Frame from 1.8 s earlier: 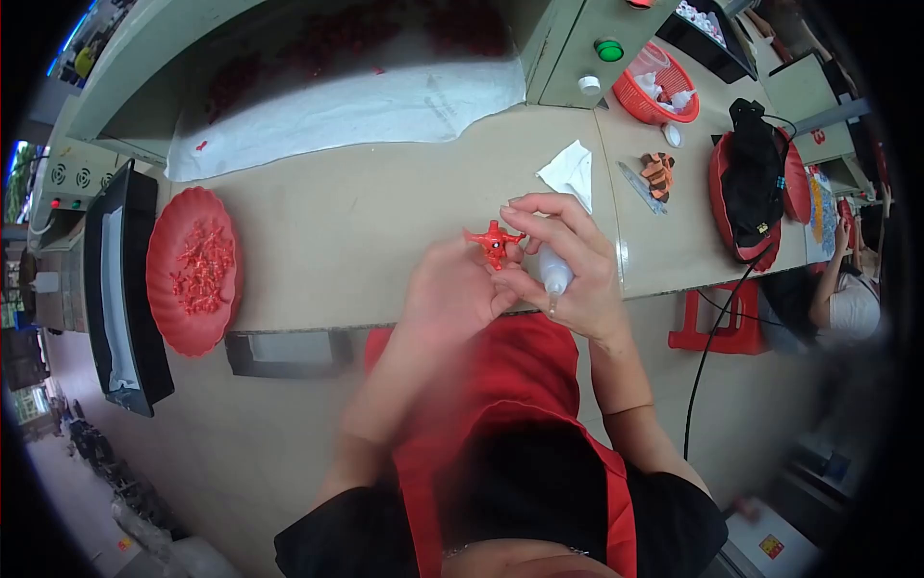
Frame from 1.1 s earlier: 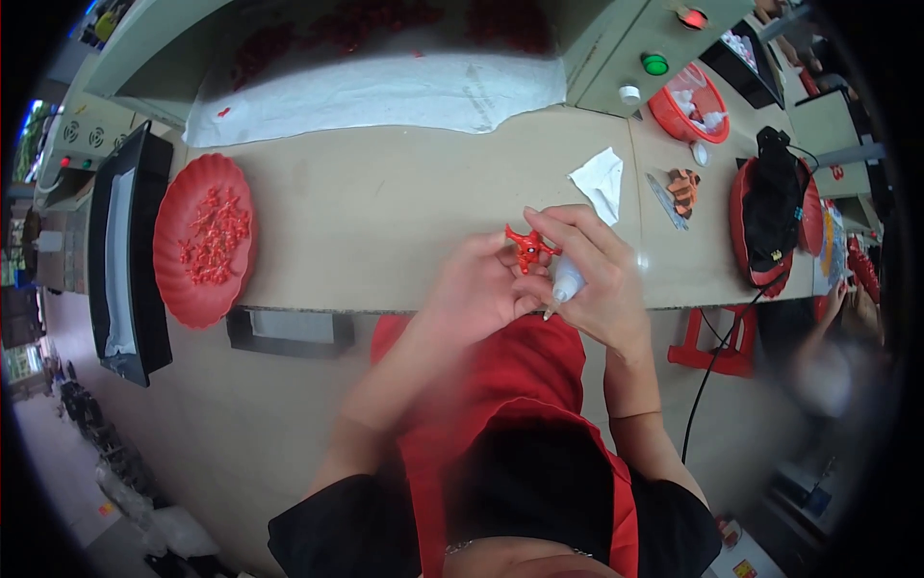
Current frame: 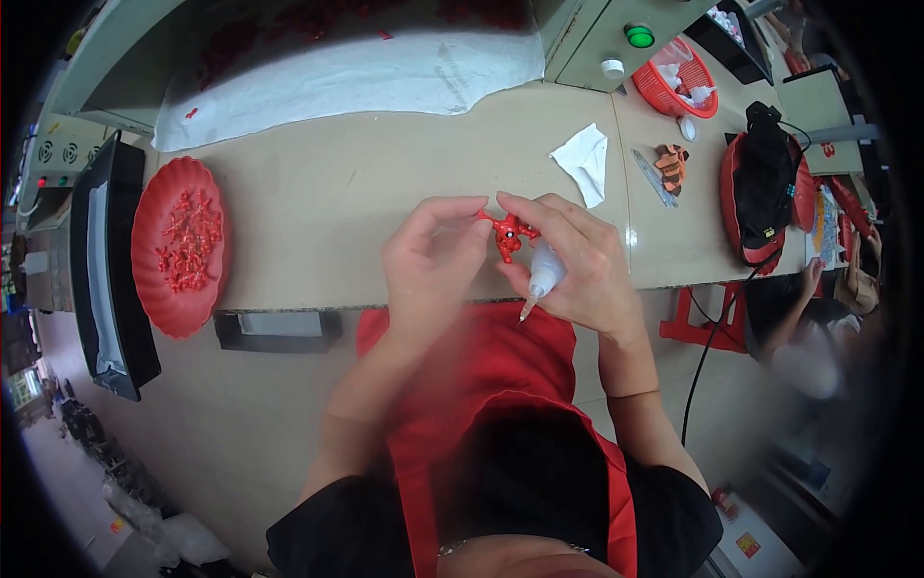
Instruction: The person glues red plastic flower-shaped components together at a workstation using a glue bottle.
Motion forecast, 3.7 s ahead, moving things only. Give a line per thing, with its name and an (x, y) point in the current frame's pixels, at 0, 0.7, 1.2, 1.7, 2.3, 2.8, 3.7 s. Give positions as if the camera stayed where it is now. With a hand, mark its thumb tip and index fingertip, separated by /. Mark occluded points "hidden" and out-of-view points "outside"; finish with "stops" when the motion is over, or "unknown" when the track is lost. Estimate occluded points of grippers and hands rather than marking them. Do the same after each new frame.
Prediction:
red plastic figure: (508, 234) (507, 235) (491, 229) (490, 244) (504, 237) (499, 250) (490, 247)
translucent glue bottle: (546, 269) (546, 269) (568, 264) (564, 276) (580, 263) (580, 240) (583, 229)
left hand: (482, 224)/(480, 204) (484, 231)/(481, 203) (483, 242)/(464, 209) (487, 250)/(488, 254) (460, 235)/(451, 178) (483, 247)/(490, 213) (473, 246)/(485, 208)
right hand: (516, 263)/(508, 201) (518, 262)/(507, 200) (517, 259)/(520, 215) (519, 261)/(521, 240) (539, 241)/(539, 225) (529, 245)/(527, 237) (528, 239)/(531, 228)

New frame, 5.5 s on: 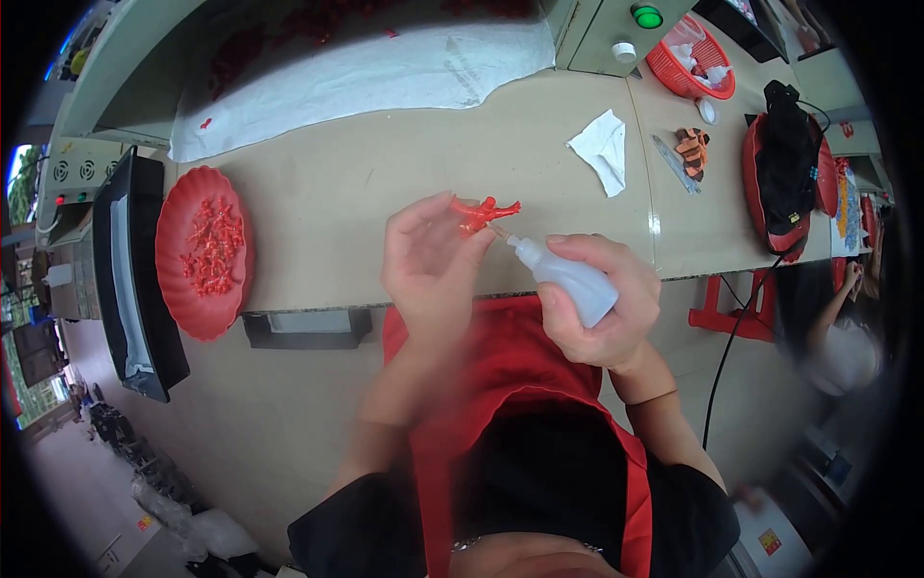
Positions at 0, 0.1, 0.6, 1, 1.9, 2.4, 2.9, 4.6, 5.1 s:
red plastic figure: (482, 214) (483, 214) (484, 216) (485, 216) (486, 214) (522, 269) (514, 254) hidden hidden
translucent glue bottle: (573, 283) (574, 284) (572, 284) (573, 283) (575, 281) (594, 211) (582, 227) (583, 226) (584, 233)
right hand: (547, 281)/(563, 242) (547, 281)/(563, 242) (545, 282)/(560, 243) (546, 279)/(561, 244) (550, 277)/(564, 241) (563, 232)/(556, 209) (536, 254)/(534, 244) (542, 230)/(538, 218) (544, 233)/(541, 218)

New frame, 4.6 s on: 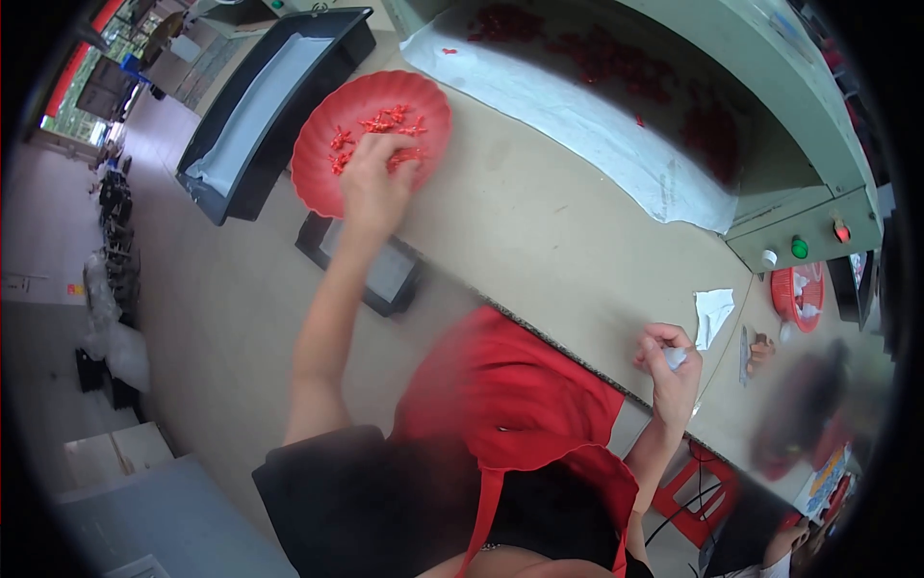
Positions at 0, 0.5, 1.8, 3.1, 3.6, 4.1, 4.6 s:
translucent glue bottle: (674, 357) (668, 362) (683, 419) (670, 406) stops
left hand: (415, 162)/(413, 143) (561, 95)/(562, 81) (622, 317)/(641, 296) unknown
right hand: (648, 341)/(649, 330) (646, 343)/(649, 331) (660, 412)/(700, 392) (648, 387)/(683, 373) stops

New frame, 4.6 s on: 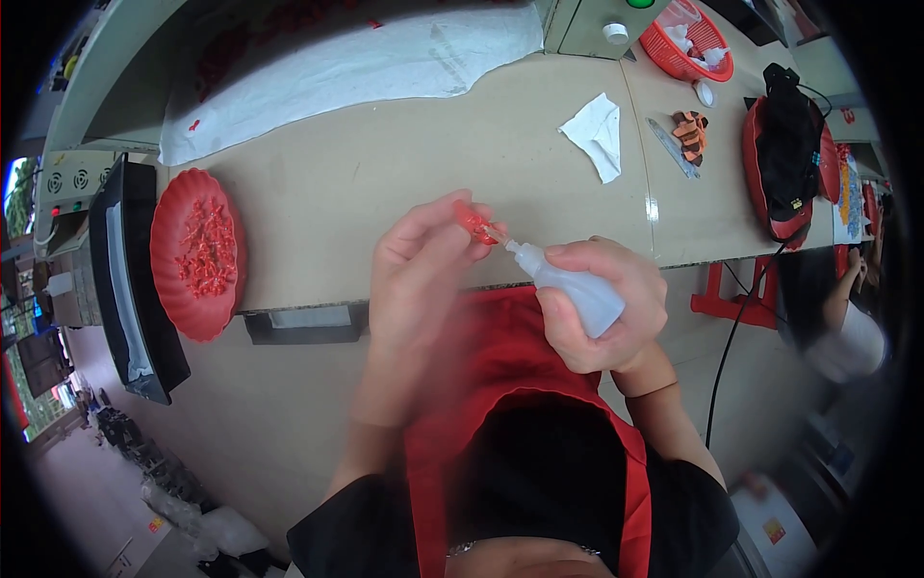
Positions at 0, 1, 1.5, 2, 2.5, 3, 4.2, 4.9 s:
translucent glue bottle: (580, 293) (575, 294) (576, 291) (579, 291) (578, 286) (563, 276) (491, 67) (553, 249)
red plastic figure: (475, 224) (476, 226) (476, 226) (475, 227) (477, 224) (458, 215) (383, 197) (453, 217)
small red plastic limb piece: hidden hidden hidden hidden hidden hidden (431, 85) (470, 217)
left hand: (453, 228)/(463, 190) (456, 227)/(469, 198) (455, 230)/(465, 193) (454, 231)/(464, 194) (455, 228)/(466, 191) (431, 221)/(444, 184) (363, 212)/(366, 179) (434, 229)/(440, 197)
right hand: (542, 286)/(560, 251) (537, 288)/(555, 253) (541, 286)/(556, 251) (543, 285)/(559, 249) (542, 281)/(558, 244) (540, 273)/(540, 233) (441, 82)/(439, 82) (503, 230)/(486, 227)

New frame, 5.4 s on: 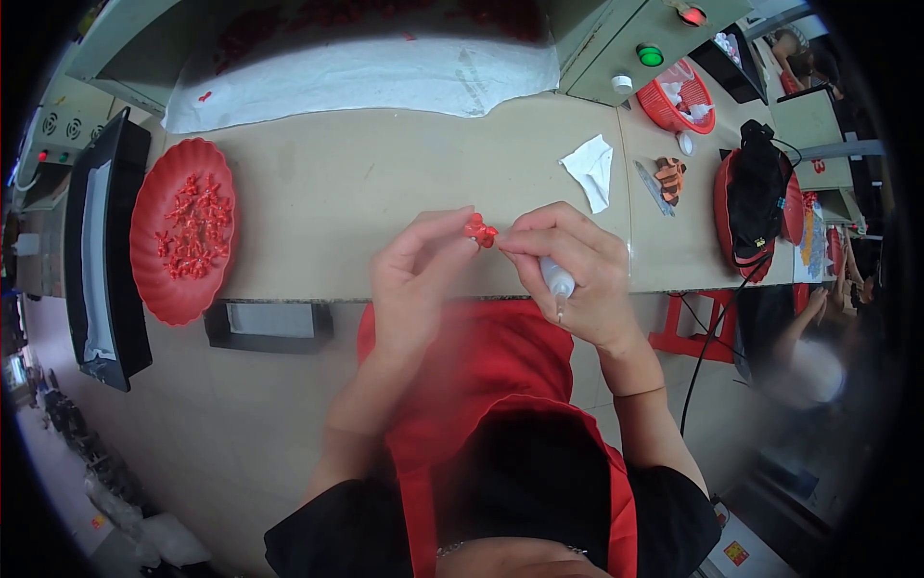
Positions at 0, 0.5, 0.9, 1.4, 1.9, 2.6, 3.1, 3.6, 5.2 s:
translucent glue bottle: (557, 277) (558, 288) (544, 318) (569, 283) (554, 261) (593, 179) (526, 246) (540, 235) (616, 211)
red plastic figure: (478, 231) (478, 237) (478, 245) (476, 272) (470, 279) (435, 222) (456, 241) (478, 261) (491, 250)
small red plastic limb piece: (491, 233) (491, 241) (491, 254) (492, 273) (487, 272) (451, 206) hidden hidden (490, 226)
white tissue: (591, 169) (591, 169) (591, 169) (591, 169) (591, 169) (574, 158) (467, 219) (471, 230) (574, 160)
left hand: (462, 242)/(463, 209) (463, 251)/(471, 221) (464, 256)/(473, 230) (457, 268)/(472, 245) (457, 282)/(469, 267) (405, 218)/(443, 207) (455, 243)/(475, 212) (475, 272)/(480, 226) (486, 259)/(480, 240)
right hand: (522, 248)/(511, 240) (518, 259)/(516, 249) (511, 278)/(508, 266) (522, 276)/(516, 274) (502, 280)/(506, 268) (585, 181)/(593, 173) (498, 237)/(483, 223) (500, 245)/(493, 233) (591, 194)/(600, 178)

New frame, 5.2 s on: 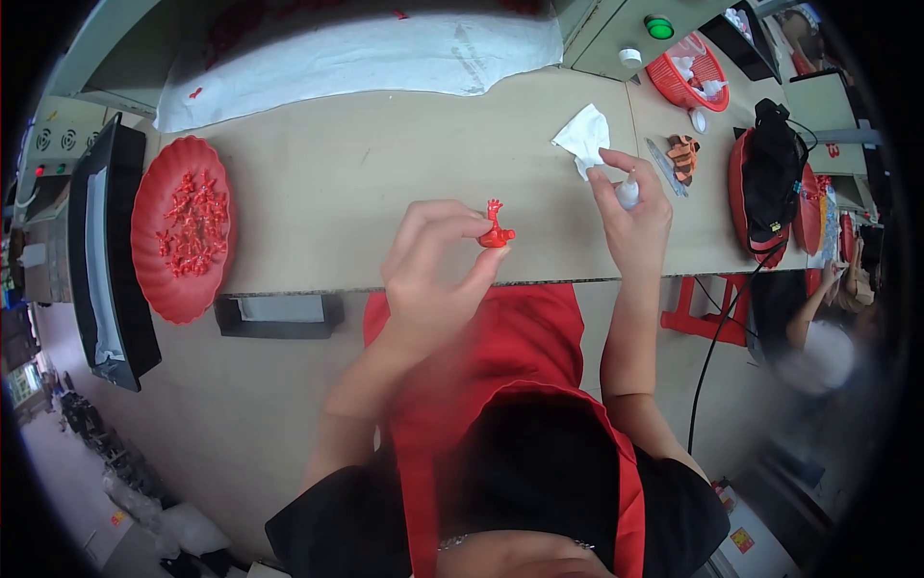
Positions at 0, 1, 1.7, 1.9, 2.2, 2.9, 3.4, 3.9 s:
translucent glue bottle: (628, 192) (607, 203) (659, 173) (652, 174) (650, 178) (648, 178) (645, 180) (638, 166)
red plastic figure: (495, 236) (547, 260) (551, 176) (537, 177) (540, 181) (532, 186) (540, 184) (526, 177)
small red plastic limb piece: (494, 211) (575, 235) (579, 164) (568, 169) (571, 171) (566, 173) (571, 176) (551, 167)
left hand: (491, 245)/(484, 226) (513, 266)/(551, 240) (518, 154)/(571, 157) (510, 158)/(553, 155) (509, 161)/(550, 153) (505, 170)/(543, 164) (507, 163)/(551, 162) (483, 155)/(531, 149)
right hand: (601, 174)/(611, 157) (588, 185)/(587, 178) (599, 171)/(597, 168) (586, 175)/(586, 171) (590, 178)/(589, 175) (592, 177)/(588, 172) (591, 181)/(584, 179) (587, 160)/(584, 160)

